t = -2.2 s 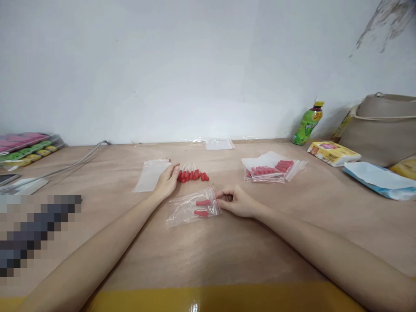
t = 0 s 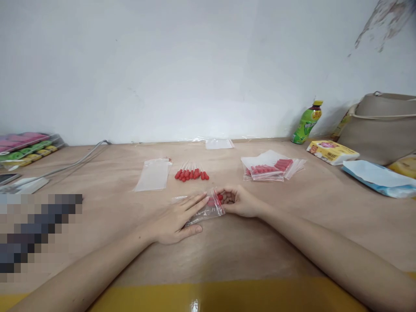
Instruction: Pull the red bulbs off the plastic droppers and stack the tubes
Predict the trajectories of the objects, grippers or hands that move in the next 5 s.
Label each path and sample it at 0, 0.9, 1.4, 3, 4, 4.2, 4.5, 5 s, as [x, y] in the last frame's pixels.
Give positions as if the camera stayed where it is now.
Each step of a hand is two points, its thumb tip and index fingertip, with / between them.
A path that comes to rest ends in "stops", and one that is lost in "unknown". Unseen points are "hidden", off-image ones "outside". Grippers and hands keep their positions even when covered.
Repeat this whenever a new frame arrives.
clear zip bag: [200, 208] [200, 208] hidden [150, 172] [155, 171] [152, 174] stops
clear zip bag: [261, 166] [261, 166] [261, 166] hidden [245, 161] [207, 205] [202, 216] [199, 220]
bunch of red-bulb droppers: [216, 199] [202, 158] [199, 170] [197, 171] [197, 171] [197, 171] [197, 171] hidden
bunch of red-bulb droppers: hidden hidden hidden hidden [249, 155] [216, 190] [204, 205] hidden
bunch of red-bulb droppers: hidden hidden hidden hidden [254, 168] [223, 203] [206, 218] [205, 220]
left hand: [200, 230]/[209, 198] [199, 238]/[214, 215] unknown
right hand: [217, 209]/[209, 198] [204, 163]/[199, 162] [193, 174]/[194, 168] [236, 176]/[235, 172] [260, 147]/[257, 153] [225, 176]/[227, 184] [219, 194]/[217, 193] [225, 206]/[221, 206]

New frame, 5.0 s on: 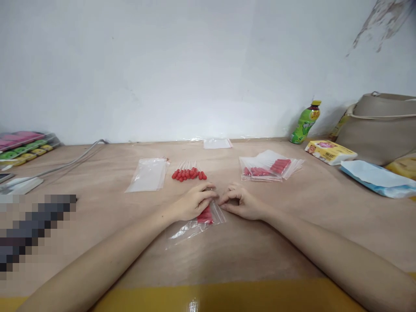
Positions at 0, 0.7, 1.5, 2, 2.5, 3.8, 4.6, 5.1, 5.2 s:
clear zip bag: [196, 221] [194, 221] [197, 220] [194, 224] [195, 218] [200, 202] stops
bunch of red-bulb droppers: hidden hidden hidden hidden [202, 211] [207, 198] [232, 152] [205, 166] [202, 168]
bunch of red-bulb droppers: [202, 220] [202, 220] [202, 219] [202, 220] [203, 219] [205, 207] stops
left hand: [210, 197]/[220, 198] [210, 197]/[216, 200] [208, 195]/[212, 199] [213, 206]/[209, 210] [208, 201]/[210, 209] [200, 210]/[204, 190] [199, 209]/[202, 193] stops
right hand: [223, 206]/[219, 207] [220, 219]/[216, 209] [220, 205]/[215, 206] [220, 206]/[223, 210] [220, 207]/[217, 212] [207, 203]/[204, 198] [232, 155]/[231, 150] [204, 170]/[199, 162] [201, 173]/[196, 164]

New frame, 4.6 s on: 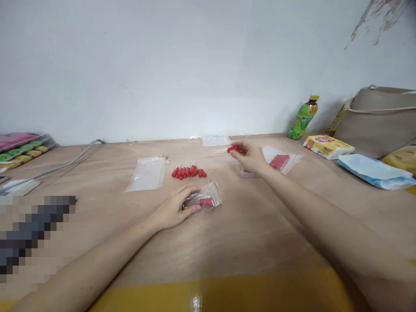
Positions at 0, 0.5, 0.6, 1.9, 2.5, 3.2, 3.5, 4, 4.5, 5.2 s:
clear zip bag: [202, 198] [201, 200] [202, 201] [201, 200] [203, 202] [204, 204] [205, 206] [204, 209] [204, 209] [199, 213]
bunch of red-bulb droppers: [231, 149] [204, 164] [201, 166] [202, 170] [202, 170] [202, 170] [202, 170] hidden hidden hidden
bunch of red-bulb droppers: [204, 202] [203, 203] [203, 204] [204, 204] [209, 204] [232, 183] [235, 150] [205, 170] [209, 169] [209, 169]
left hand: [200, 207]/[202, 191] [200, 207]/[202, 193] [199, 207]/[202, 193] [199, 207]/[203, 192] [204, 207]/[208, 192] [200, 212]/[204, 190] [199, 216]/[205, 192] [200, 220]/[204, 192] [200, 220]/[203, 192] [193, 200]/[188, 200]
right hand: [231, 153]/[230, 147] [204, 168]/[198, 160] [200, 171]/[196, 163] [218, 184]/[217, 185] [213, 213]/[214, 205] [237, 177]/[233, 174] [239, 148]/[236, 145] [206, 171]/[198, 168] [217, 171]/[214, 167] [239, 181]/[235, 179]

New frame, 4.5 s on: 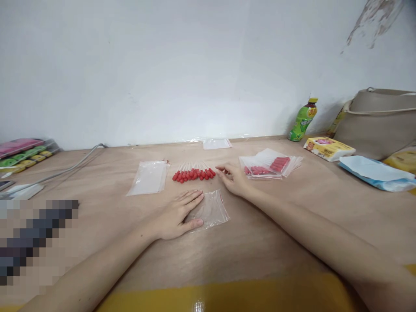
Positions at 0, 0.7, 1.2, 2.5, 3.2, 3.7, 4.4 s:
clear zip bag: [205, 211] [200, 215] [148, 174] [143, 182] stops
left hand: [201, 223]/[204, 195] [194, 203]/[188, 203] [136, 175]/[136, 171] [205, 212]/[212, 198] [212, 203]/[219, 204] [211, 203]/[216, 208] [213, 207]/[215, 209]
right hand: [218, 173]/[215, 170] [240, 184]/[235, 182] [263, 165]/[263, 169] [218, 211]/[217, 204] [221, 208]/[217, 208] [219, 207]/[221, 211] [220, 208]/[218, 213]

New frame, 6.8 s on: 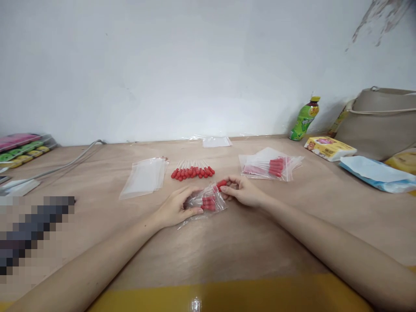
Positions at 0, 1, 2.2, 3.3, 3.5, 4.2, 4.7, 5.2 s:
bunch of red-bulb droppers: [218, 186] [218, 167] [216, 171] stops
bunch of red-bulb droppers: [206, 204] [205, 204] [206, 203] [221, 190] [233, 178] [213, 165] stops
right hand: [219, 190]/[219, 188] [219, 171]/[216, 167] [213, 209]/[208, 203] [223, 190]/[222, 187] [237, 175]/[237, 173] [219, 169]/[208, 160] [221, 178]/[218, 175] [220, 200]/[226, 200]

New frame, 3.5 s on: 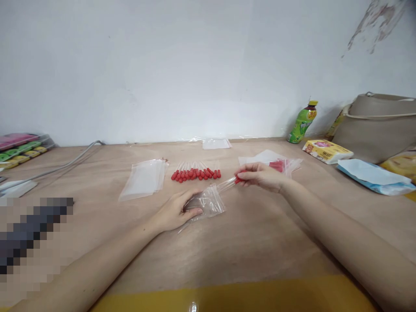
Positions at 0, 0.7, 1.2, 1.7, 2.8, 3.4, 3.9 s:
clear zip bag: [203, 205] [204, 203] [204, 202] [200, 214] [148, 176] [140, 179] [140, 179]
clear zip bag of red droppers: [269, 166] [269, 166] [269, 166] [269, 166] [266, 161] [210, 223] [204, 218]
bunch of red-bulb droppers: [234, 180] [213, 167] stops
left hand: [202, 209]/[205, 192] [203, 209]/[206, 190] [203, 209]/[205, 189] [202, 215]/[208, 198] [136, 178]/[141, 177] [204, 202]/[207, 185] [208, 204]/[216, 191]
right hand: [237, 177]/[237, 175] [219, 170]/[208, 162] [221, 179]/[218, 177] [220, 202]/[227, 202] [273, 151]/[279, 153] [208, 204]/[213, 192] [219, 202]/[223, 190]

